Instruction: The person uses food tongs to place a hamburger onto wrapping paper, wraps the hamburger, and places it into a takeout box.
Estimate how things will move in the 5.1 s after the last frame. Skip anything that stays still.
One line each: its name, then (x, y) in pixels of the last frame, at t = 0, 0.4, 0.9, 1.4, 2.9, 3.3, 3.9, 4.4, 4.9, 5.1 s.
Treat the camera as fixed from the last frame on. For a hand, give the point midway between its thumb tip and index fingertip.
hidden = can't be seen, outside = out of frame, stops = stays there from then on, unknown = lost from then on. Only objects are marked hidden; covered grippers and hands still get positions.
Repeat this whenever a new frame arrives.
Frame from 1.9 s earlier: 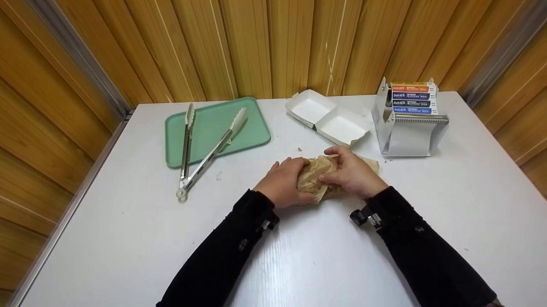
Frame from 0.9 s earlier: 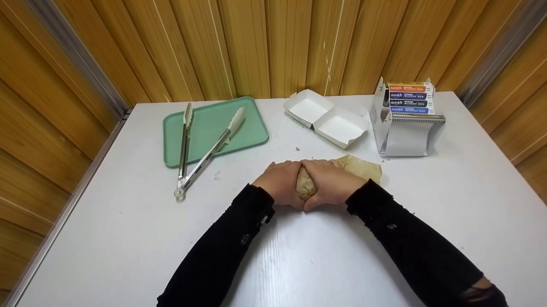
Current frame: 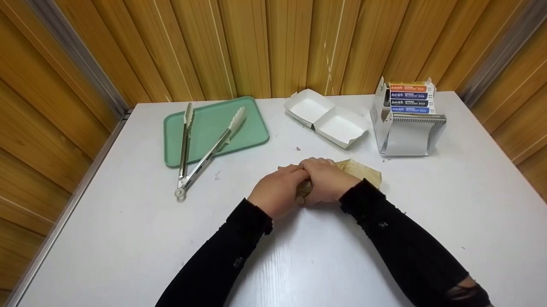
hamburger wrapped in brown paper: (305, 186) (309, 183) (319, 181) (320, 181) (318, 179) (315, 178) (307, 176) (298, 175) stops
left hand: (311, 189) (313, 191) (310, 190) (310, 191) (312, 190) (312, 188) (313, 183) (306, 183) (305, 181) (304, 171)
right hand: (303, 192) (319, 193) (348, 183) (366, 183) (338, 179) (329, 171) (313, 167) (310, 172) (308, 176) (308, 177)

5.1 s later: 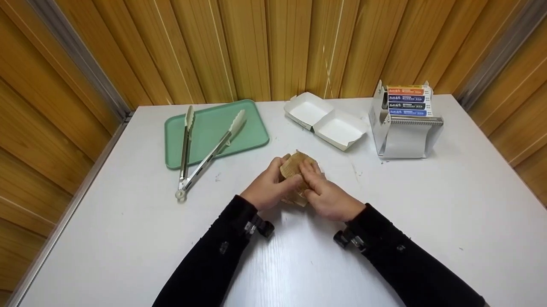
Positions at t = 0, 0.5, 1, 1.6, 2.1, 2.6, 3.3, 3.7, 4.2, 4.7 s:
hamburger wrapped in brown paper: (295, 177) (295, 181) (294, 181) (293, 182) (292, 183) (291, 184) (295, 185) (298, 188) stops
left hand: (303, 173) (297, 164) (291, 175) (288, 176) (287, 176) (284, 171) (308, 188) stops
right hand: (307, 178) (308, 180) (306, 182) (302, 183) (299, 186) (299, 189) (299, 195) stops

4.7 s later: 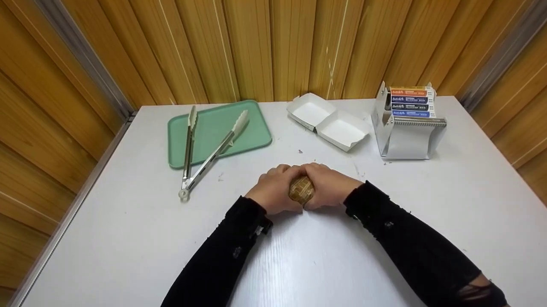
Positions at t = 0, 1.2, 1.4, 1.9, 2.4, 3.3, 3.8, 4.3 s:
hamburger wrapped in brown paper: (300, 189) (300, 186) (300, 186) (299, 186) (299, 187) (299, 190) (302, 196) (307, 198)
white clamshell takeout box: (328, 123) (328, 123) (328, 123) (331, 127) (316, 138) stops
left hand: (311, 193) (302, 192) (302, 192) (301, 193) (300, 194) (299, 197) (302, 201) (308, 206)
right hand: (305, 195) (342, 155) (342, 158) (343, 161) (341, 164) (342, 167) (351, 166) (339, 172)

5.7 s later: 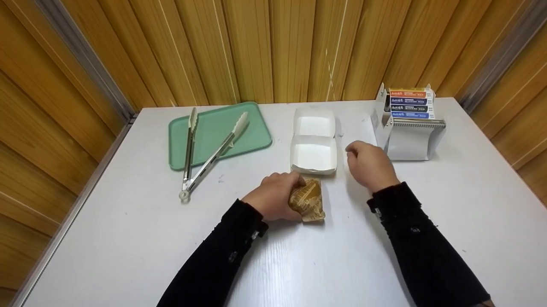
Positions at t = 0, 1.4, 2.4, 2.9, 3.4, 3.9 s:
right hand: (355, 152) (425, 147) (425, 145) (432, 150) (426, 129) (426, 125)

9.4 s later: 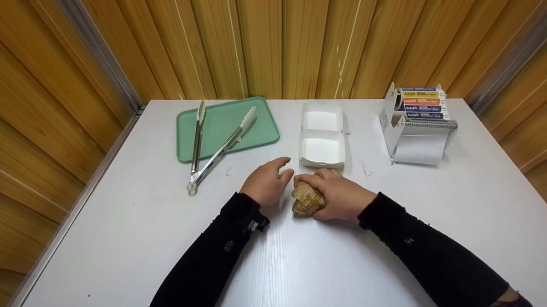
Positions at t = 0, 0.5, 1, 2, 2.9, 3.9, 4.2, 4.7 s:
hamburger wrapped in brown paper: (308, 198) (327, 178) (322, 157) (319, 173) (325, 172) stops
white clamshell takeout box: (322, 136) (322, 137) (329, 150) (330, 153) (327, 154) (324, 154) stops
left hand: (297, 168) (311, 166) (309, 183) (312, 186) (316, 187) stops
right hand: (311, 201) (325, 182) (323, 161) (317, 175) (332, 175) (348, 141) stops

